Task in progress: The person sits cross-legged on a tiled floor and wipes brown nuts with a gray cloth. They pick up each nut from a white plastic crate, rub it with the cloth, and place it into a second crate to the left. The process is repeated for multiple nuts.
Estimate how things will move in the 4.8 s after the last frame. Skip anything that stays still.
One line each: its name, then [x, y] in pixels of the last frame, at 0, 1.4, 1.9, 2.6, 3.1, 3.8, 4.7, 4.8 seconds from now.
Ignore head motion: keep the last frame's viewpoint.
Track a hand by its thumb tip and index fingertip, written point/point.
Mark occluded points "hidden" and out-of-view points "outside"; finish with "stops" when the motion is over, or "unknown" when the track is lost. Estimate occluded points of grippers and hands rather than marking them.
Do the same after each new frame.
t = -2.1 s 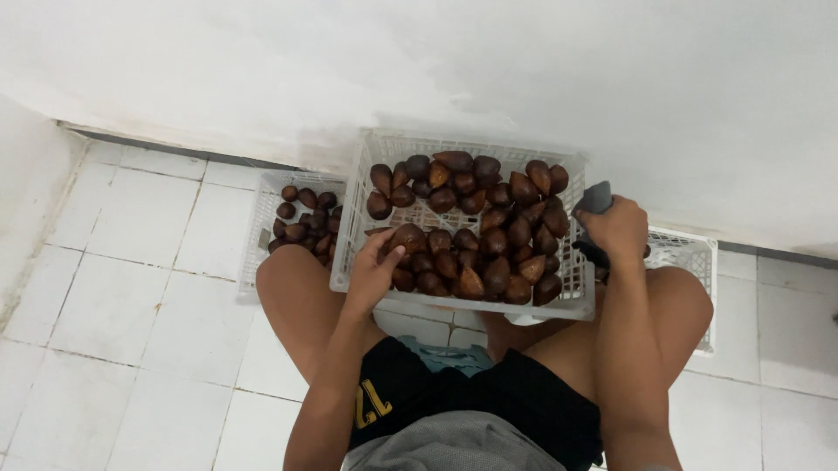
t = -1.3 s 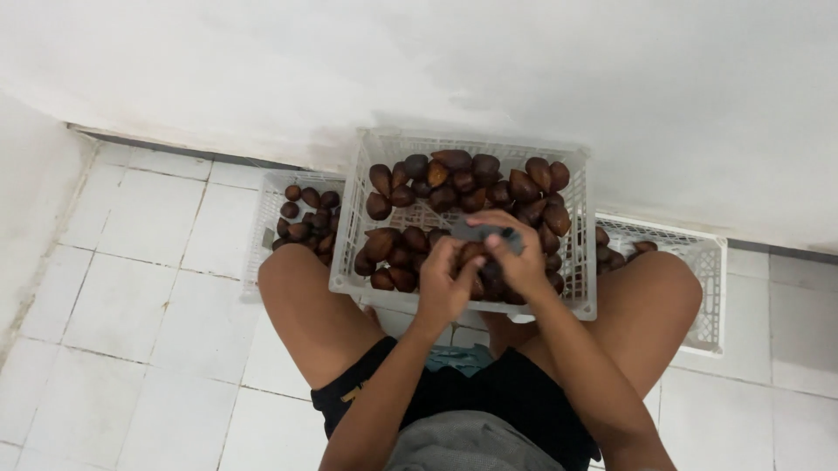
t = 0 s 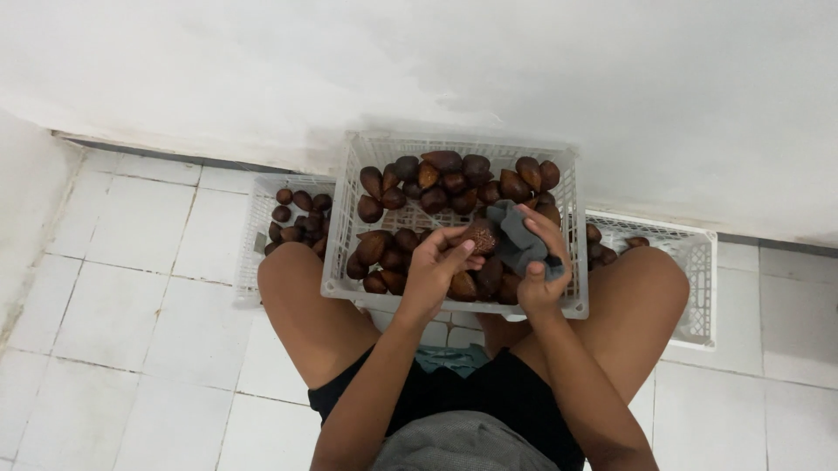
gray cloth: [520, 239] [517, 239] [514, 242] [515, 243] [515, 242] [505, 249] [494, 255] [479, 262]
brown teardrop-shaped nut: [479, 237] [472, 256] [448, 266] [465, 261] [467, 258] [473, 233] [457, 239] [455, 242]
left hand: [470, 243]/[470, 230] [477, 272]/[476, 256] [422, 260]/[436, 237] [441, 260]/[447, 236] [448, 260]/[453, 236] [470, 242]/[461, 207] [468, 248]/[453, 226] [461, 255]/[452, 229]
right hand: [536, 266]/[527, 219] [570, 223]/[535, 219] [567, 218]/[534, 228] [563, 218]/[540, 232] [563, 218]/[539, 232] [546, 222]/[511, 209] [475, 256]/[478, 232] [460, 263]/[457, 247]

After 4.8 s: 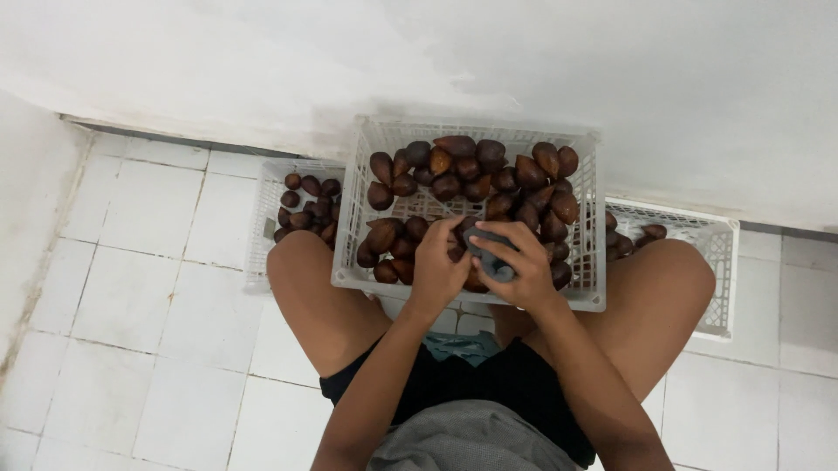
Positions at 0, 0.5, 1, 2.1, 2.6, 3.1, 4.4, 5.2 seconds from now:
gray cloth: [491, 254] [503, 251] [516, 233] [500, 267] [504, 261] [513, 249] [586, 219] [518, 251]
brown teardrop-shaped nut: [466, 232] [465, 236] [473, 242] [486, 234] [488, 233] [492, 228] [407, 207] [474, 245]
left hand: [472, 245]/[463, 218] [479, 249]/[468, 216] [482, 256]/[472, 229] [483, 245]/[481, 215] [482, 237]/[475, 224] [491, 238]/[478, 229] [406, 213]/[402, 199] [472, 252]/[471, 230]
right hand: [471, 254]/[469, 238] [486, 245]/[482, 230] [502, 224]/[501, 212] [502, 223]/[497, 234] [498, 220]/[505, 228] [503, 220]/[513, 215] [607, 191]/[620, 201] [503, 235]/[513, 217]

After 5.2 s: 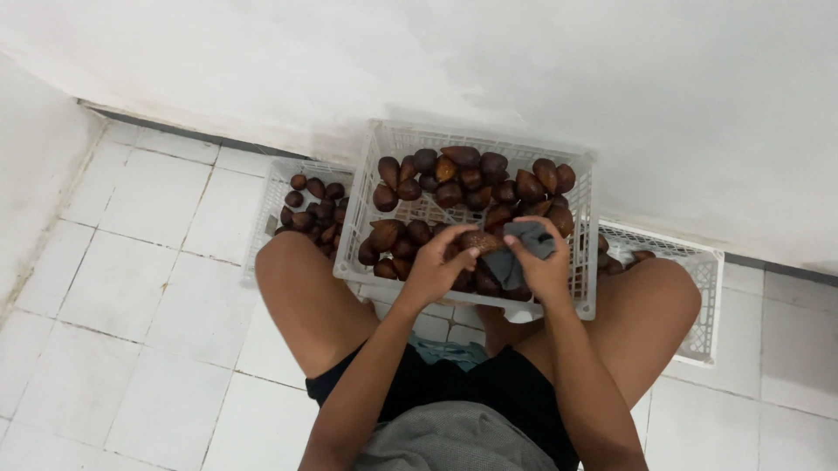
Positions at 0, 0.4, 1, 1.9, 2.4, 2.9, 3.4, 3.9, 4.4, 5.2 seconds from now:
gray cloth: [519, 253] [491, 265] [340, 242] [289, 285] [280, 288] [251, 251] [319, 213] [444, 231] [590, 192] [609, 213]
brown teardrop-shaped nut: [478, 243] [458, 247] [310, 204] hidden hidden hidden hidden hidden hidden hidden
left hand: [476, 249]/[476, 229] [455, 254]/[460, 228] [235, 188]/[259, 171] [119, 161]/[121, 159] [136, 152]/[137, 149] [183, 159]/[179, 154] [311, 186]/[319, 177] [433, 220]/[430, 212] [410, 201]/[411, 196] [431, 235]/[421, 210]
right hand: [505, 237]/[516, 221] [480, 250]/[486, 232] [323, 212]/[329, 192] [274, 259]/[302, 264] [256, 271]/[281, 270] [238, 227]/[264, 222] [324, 178]/[350, 152] [456, 237]/[457, 208] [610, 180]/[607, 180] [630, 196]/[633, 204]

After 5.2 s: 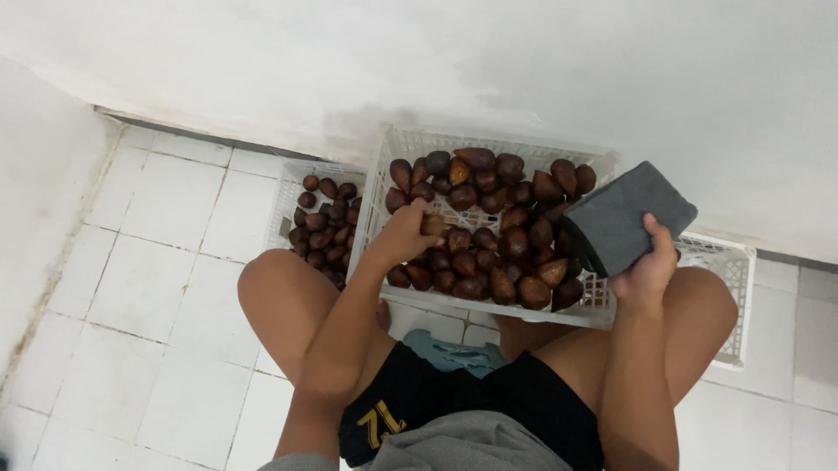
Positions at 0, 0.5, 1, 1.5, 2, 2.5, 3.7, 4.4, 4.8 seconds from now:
gray cloth: [627, 218] [557, 226] [489, 242] [523, 236] [525, 233] [532, 233] [549, 240] [499, 251] [501, 261]
brown teardrop-shaped nut: [433, 225] [468, 227] [476, 249] [499, 253] [496, 246] [503, 251] [476, 234] [490, 235] [490, 252]
left hand: [439, 243]/[428, 217] [476, 239]/[472, 213] [494, 259]/[482, 235] [506, 267]/[498, 238] [499, 259]/[484, 224] [506, 263]/[497, 227] [474, 226]/[481, 218] [487, 233]/[483, 210] [497, 262]/[492, 241]
right hand: [650, 202]/[653, 207] [564, 230]/[583, 218] [497, 226]/[485, 220] [531, 212]/[533, 245] [541, 227]/[534, 214] [536, 206]/[539, 240] [593, 210]/[574, 232] [544, 210]/[497, 207] [532, 213]/[508, 244]

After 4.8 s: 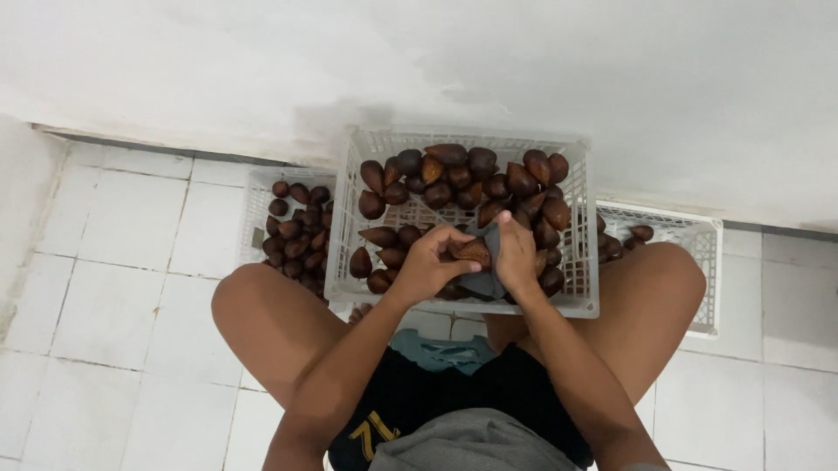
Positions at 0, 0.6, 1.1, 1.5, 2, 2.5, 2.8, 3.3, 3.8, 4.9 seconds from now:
gray cloth: [484, 260] [500, 233] [472, 251] [485, 261] [506, 248] [498, 259] [495, 262] [494, 262] [492, 262] [485, 269]
brown teardrop-shaped nut: [473, 254] [471, 244] [465, 253] [475, 252] [478, 248] [487, 244] [487, 242] [486, 242] [485, 242] [477, 244]
left hand: [481, 264]/[474, 242] [470, 246]/[467, 239] [477, 258]/[472, 245] [483, 259]/[481, 243] [471, 253]/[470, 260] [484, 264]/[484, 249] [475, 254]/[467, 245] [464, 248]/[462, 245] [466, 245]/[463, 245] [456, 238]/[455, 245]
right hand: [512, 210]/[490, 243] [537, 263]/[501, 234] [489, 212]/[477, 247] [503, 207]/[495, 251] [534, 200]/[509, 220] [509, 215]/[492, 219] [511, 215]/[496, 220] [512, 213]/[501, 219] [512, 214]/[501, 218] [497, 221]/[489, 223]

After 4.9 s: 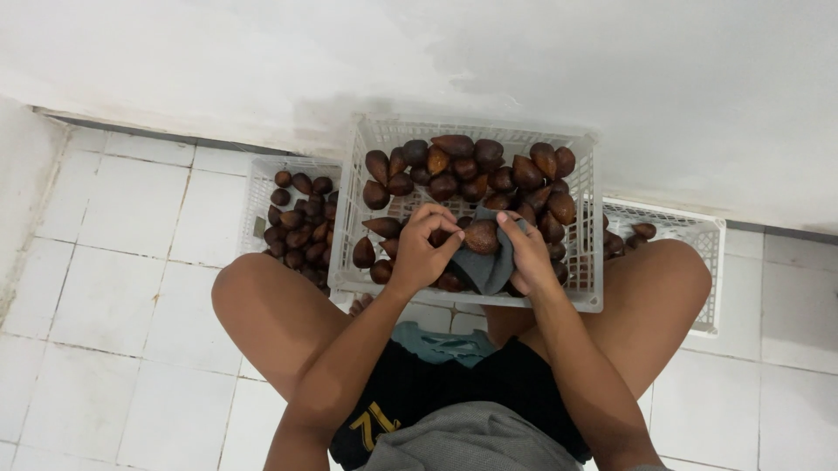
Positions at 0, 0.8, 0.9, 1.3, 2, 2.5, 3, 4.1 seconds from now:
gray cloth: [487, 262] [489, 262] [490, 263] [490, 260] [495, 257] stops
left hand: [460, 228]/[459, 235] [468, 230]/[465, 234] [469, 233]/[467, 233] [484, 244]/[472, 229] [469, 240]/[473, 233] [471, 236]/[477, 221] [465, 232]/[463, 218] [467, 232]/[462, 228]
right hand: [500, 213]/[493, 215] [502, 210]/[495, 216] [504, 210]/[496, 215] [492, 217]/[486, 216] [514, 206]/[501, 218] [503, 217]/[498, 217] [510, 214]/[510, 211] [502, 222]/[504, 210]

